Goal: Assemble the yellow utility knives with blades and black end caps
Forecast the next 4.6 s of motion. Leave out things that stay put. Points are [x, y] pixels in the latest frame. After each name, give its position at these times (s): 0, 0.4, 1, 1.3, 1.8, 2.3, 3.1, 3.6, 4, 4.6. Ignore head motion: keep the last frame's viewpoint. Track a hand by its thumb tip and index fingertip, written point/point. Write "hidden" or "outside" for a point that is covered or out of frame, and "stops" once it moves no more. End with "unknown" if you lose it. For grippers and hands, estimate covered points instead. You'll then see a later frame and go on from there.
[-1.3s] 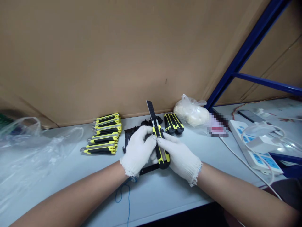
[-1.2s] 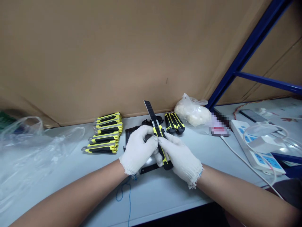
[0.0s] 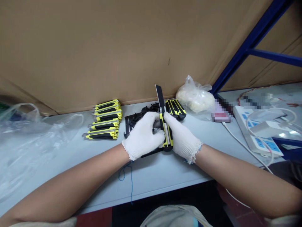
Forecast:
yellow and black utility knife: [165, 126] [164, 126] [164, 125] [164, 130] [161, 131] [161, 130] [156, 123] [152, 116] [153, 118] [156, 120]
left hand: [160, 132]/[164, 120] [163, 136]/[165, 123] [157, 117]/[159, 113] [162, 120]/[168, 116] [159, 114]/[166, 116] [157, 111]/[165, 114] [151, 104]/[161, 107] [146, 99]/[153, 101] [146, 99]/[153, 101] [152, 102]/[158, 106]
right hand: [163, 113]/[155, 117] [162, 111]/[157, 120] [159, 116]/[158, 125] [160, 115]/[156, 129] [156, 120]/[153, 131] [157, 127]/[152, 128] [159, 133]/[150, 132] [156, 129]/[157, 136] [158, 132]/[154, 135] [160, 123]/[153, 133]

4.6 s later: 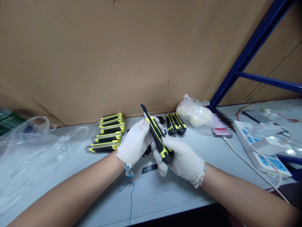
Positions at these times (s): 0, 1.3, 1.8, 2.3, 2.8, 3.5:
yellow and black utility knife: [157, 136] [168, 151] [166, 151] [163, 147] [155, 138] [153, 136]
right hand: [160, 139]/[154, 148] [164, 130]/[151, 151] [161, 137]/[158, 150] [158, 136]/[152, 145] [156, 141]/[151, 150] [157, 147]/[153, 150]

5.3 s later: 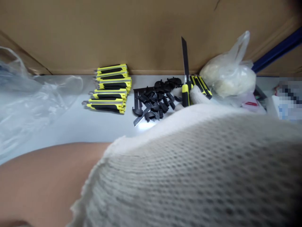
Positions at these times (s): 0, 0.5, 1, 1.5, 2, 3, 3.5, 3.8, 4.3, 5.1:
yellow and black utility knife: hidden hidden [189, 101] [191, 112] [185, 109] [204, 81] [211, 83] stops
yellow and black utility knife: [105, 104] [105, 104] [105, 104] [105, 104] [105, 104] [105, 104] [110, 105] [104, 106] [102, 100] [135, 92]
dark snap-off blade: [167, 134] [167, 134] [167, 134] [167, 134] [167, 134] [167, 134] [167, 134] [167, 134] [160, 140] [172, 152]

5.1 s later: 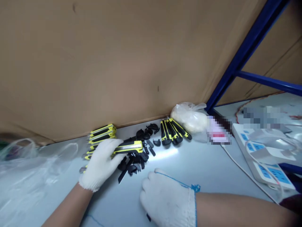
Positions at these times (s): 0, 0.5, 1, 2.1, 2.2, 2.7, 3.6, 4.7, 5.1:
yellow and black utility knife: [120, 149] [121, 160] [121, 161] [121, 162] [121, 162] [123, 168] [116, 165] [100, 165] [101, 166]
dark snap-off blade: [149, 217] [148, 197] [155, 216] [158, 147] [157, 148] [157, 158] [152, 159] hidden hidden
black plastic end cap: hidden hidden hidden hidden hidden hidden hidden [144, 159] [149, 162]
left hand: [124, 151]/[124, 143] [129, 159]/[129, 153] [129, 159]/[129, 152] [130, 162]/[128, 159] [129, 162]/[128, 158] [131, 166]/[131, 160] [124, 160]/[120, 144] [118, 157]/[120, 153] [118, 157]/[117, 153]
right hand: [149, 210]/[151, 205] outside/[145, 211] outside [169, 151]/[165, 150] [168, 154]/[164, 152] [157, 165]/[152, 162] [150, 166]/[148, 158] [149, 173]/[144, 171] [157, 168]/[153, 167]

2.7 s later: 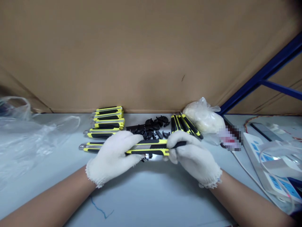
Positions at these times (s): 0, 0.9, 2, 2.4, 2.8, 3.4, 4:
yellow and black utility knife: [139, 148] [136, 140] [116, 136] [116, 137] [121, 138] [124, 142] [123, 140]
dark snap-off blade: [176, 145] [168, 147] hidden hidden hidden hidden hidden
black plastic end cap: hidden hidden [152, 146] [157, 152] [157, 152] [157, 151] [155, 150]
left hand: [142, 150]/[141, 144] [135, 142]/[132, 125] [130, 137]/[131, 134] [128, 137]/[128, 134] [130, 139]/[132, 133] [135, 146]/[139, 140] [135, 144]/[138, 139]
right hand: [178, 151]/[173, 147] [169, 152]/[165, 143] [157, 162]/[151, 159] [166, 159]/[161, 158] [163, 159]/[157, 155] [162, 159]/[162, 156] [158, 158]/[160, 154]

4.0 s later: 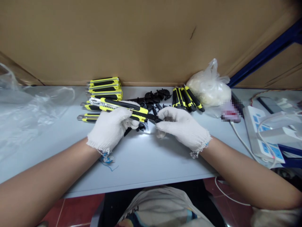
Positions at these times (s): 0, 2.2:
yellow and black utility knife: [120, 108] [122, 100]
left hand: [133, 112]/[136, 108] [121, 95]/[119, 98]
right hand: [156, 126]/[159, 122] [146, 110]/[141, 112]

